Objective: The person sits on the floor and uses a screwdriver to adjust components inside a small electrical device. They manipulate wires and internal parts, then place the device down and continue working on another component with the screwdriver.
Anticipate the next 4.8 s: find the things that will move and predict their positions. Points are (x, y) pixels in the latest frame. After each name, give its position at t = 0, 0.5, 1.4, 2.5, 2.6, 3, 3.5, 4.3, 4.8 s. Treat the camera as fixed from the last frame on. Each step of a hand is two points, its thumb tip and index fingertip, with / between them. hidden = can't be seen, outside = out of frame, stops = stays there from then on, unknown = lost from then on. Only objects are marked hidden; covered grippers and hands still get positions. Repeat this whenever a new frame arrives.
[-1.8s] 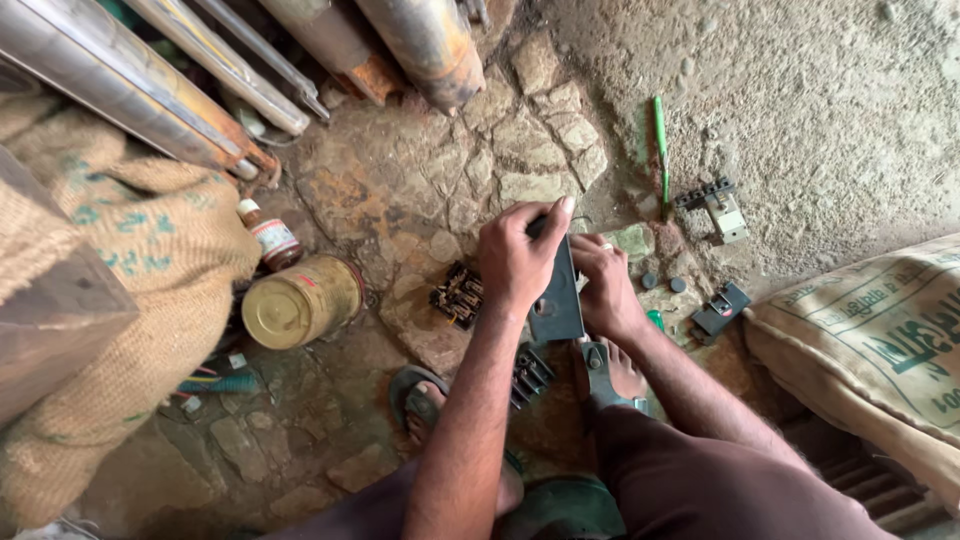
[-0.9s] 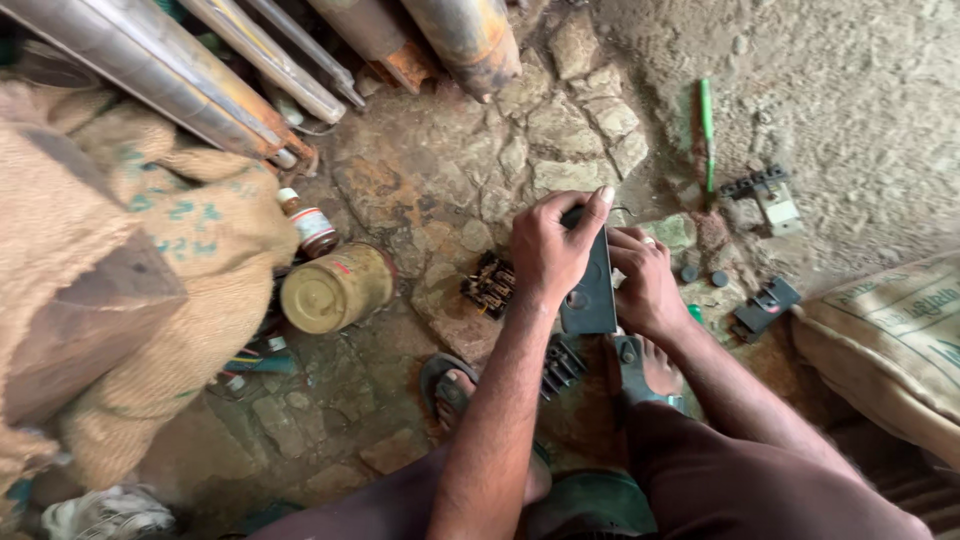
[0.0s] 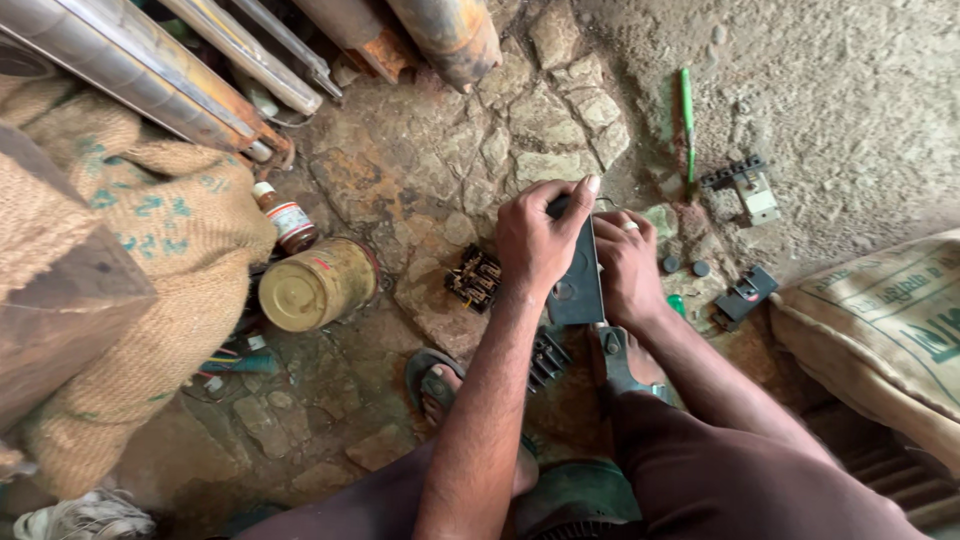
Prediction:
right hand: (574, 275)/(573, 252) (572, 260)/(570, 242) (566, 260)/(563, 233) (574, 281)/(572, 246) (567, 277)/(571, 248) (572, 270)/(573, 250) (571, 272)/(573, 241) (567, 273)/(570, 237) (562, 284)/(562, 244)

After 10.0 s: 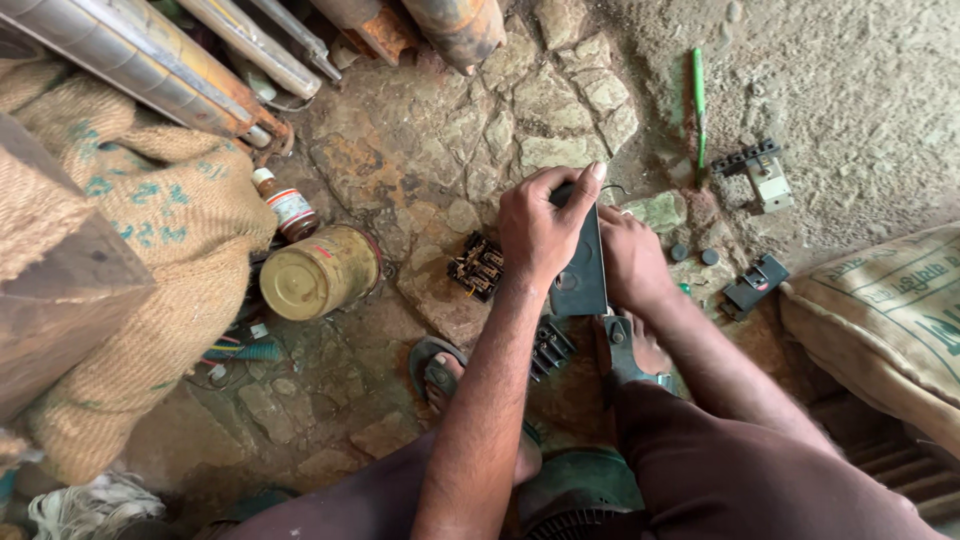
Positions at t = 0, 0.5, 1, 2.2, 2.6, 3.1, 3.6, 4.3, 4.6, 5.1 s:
right hand: (584, 246)/(584, 225) (582, 257)/(583, 230) (582, 251)/(584, 226) (585, 244)/(582, 227) (583, 256)/(586, 231) (584, 260)/(579, 234) (580, 260)/(577, 231) (578, 258)/(581, 240) (584, 256)/(583, 238) (585, 261)/(587, 246)

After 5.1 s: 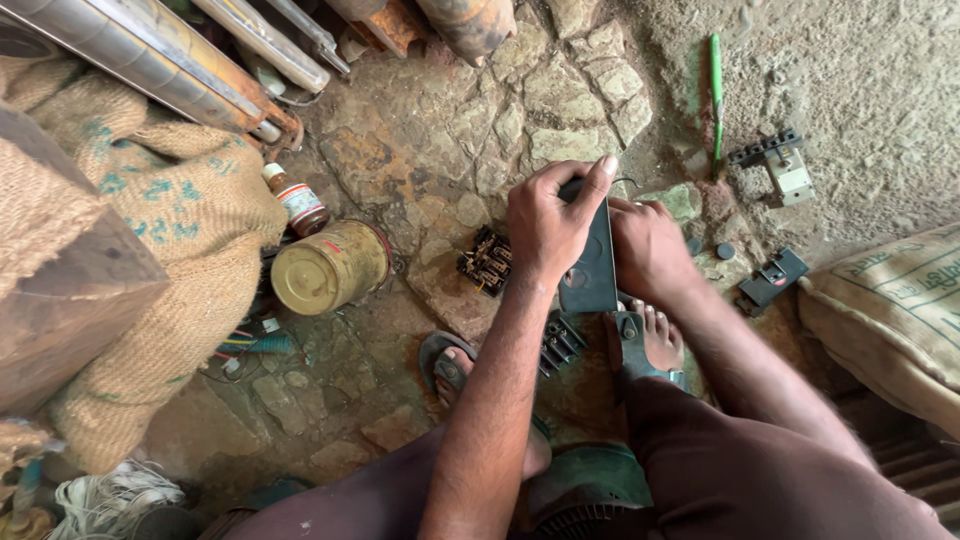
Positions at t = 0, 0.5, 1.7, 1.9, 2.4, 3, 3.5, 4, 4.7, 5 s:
right hand: (597, 253)/(599, 238) (583, 266)/(580, 242) (587, 244)/(583, 218) (588, 258)/(584, 222) (592, 238)/(589, 223) (590, 239)/(588, 216) (584, 259)/(582, 225) (591, 234)/(588, 211) (587, 253)/(587, 225) (590, 250)/(588, 219)

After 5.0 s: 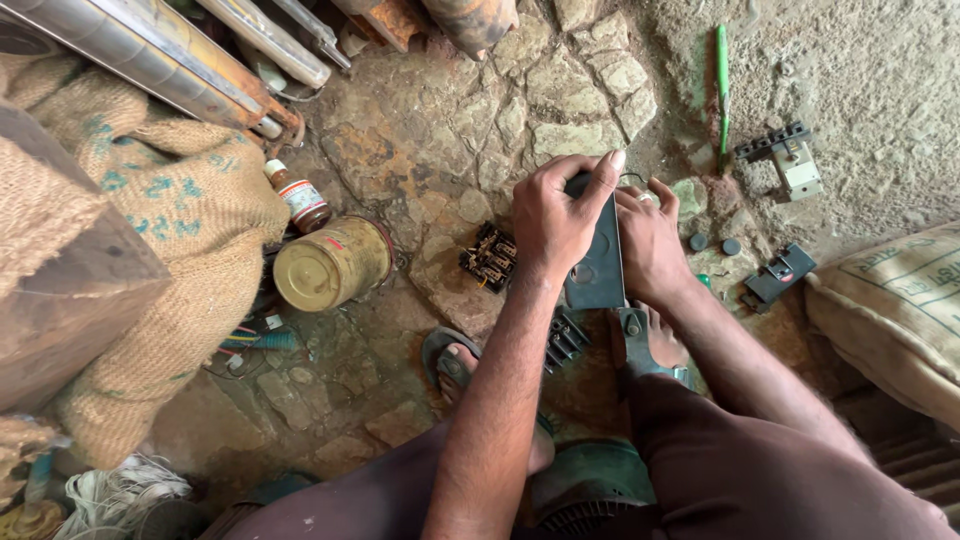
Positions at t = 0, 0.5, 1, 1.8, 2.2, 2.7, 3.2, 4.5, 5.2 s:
dark metal device housing: (597, 260) (595, 260) (593, 265) (595, 266) (588, 247) (582, 248) (578, 265) (588, 268) (581, 262)
slim dark screwdriver: hidden hidden hidden (632, 265) (672, 268) (673, 272) hidden hidden hidden
left hand: (618, 158)/(604, 173) (613, 160)/(601, 179) (613, 161)/(600, 177) (618, 171)/(606, 187) (568, 184)/(571, 202) (552, 182)/(551, 207) (582, 173)/(577, 191) (595, 162)/(585, 179) (588, 167)/(580, 181)
right hand: (594, 247)/(593, 215) (594, 254)/(591, 225) (575, 265)/(586, 211) (623, 211)/(621, 200) (683, 222)/(672, 214) (680, 225)/(673, 221) (580, 256)/(579, 222) (583, 255)/(579, 220) (572, 265)/(577, 227)

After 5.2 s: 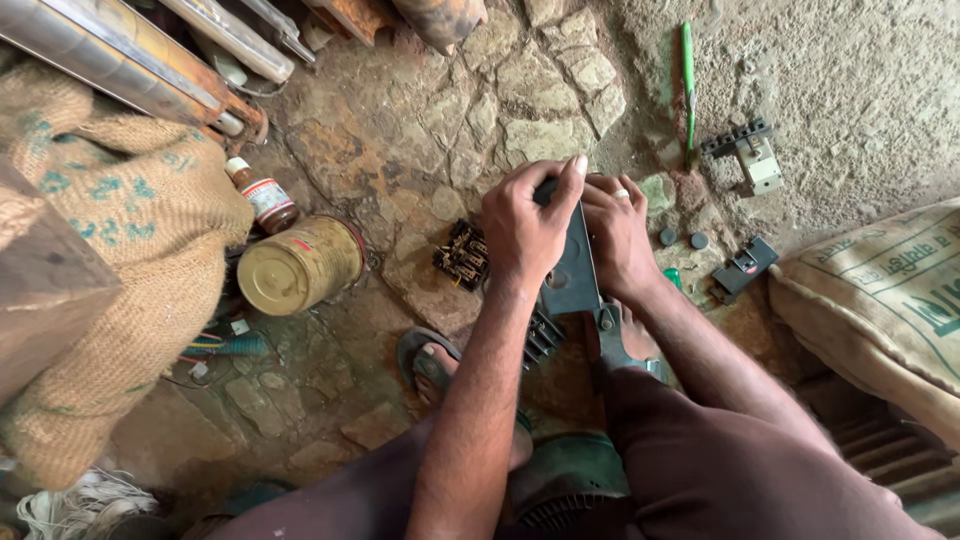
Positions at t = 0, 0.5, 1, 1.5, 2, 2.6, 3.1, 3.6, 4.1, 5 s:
right hand: (560, 267)/(564, 228) (561, 257)/(557, 221) (556, 265)/(558, 215) (555, 266)/(558, 216) (552, 264)/(555, 210) (556, 260)/(561, 219) (564, 263)/(556, 206) (563, 258)/(556, 212) (562, 258)/(560, 211) (564, 255)/(567, 215)

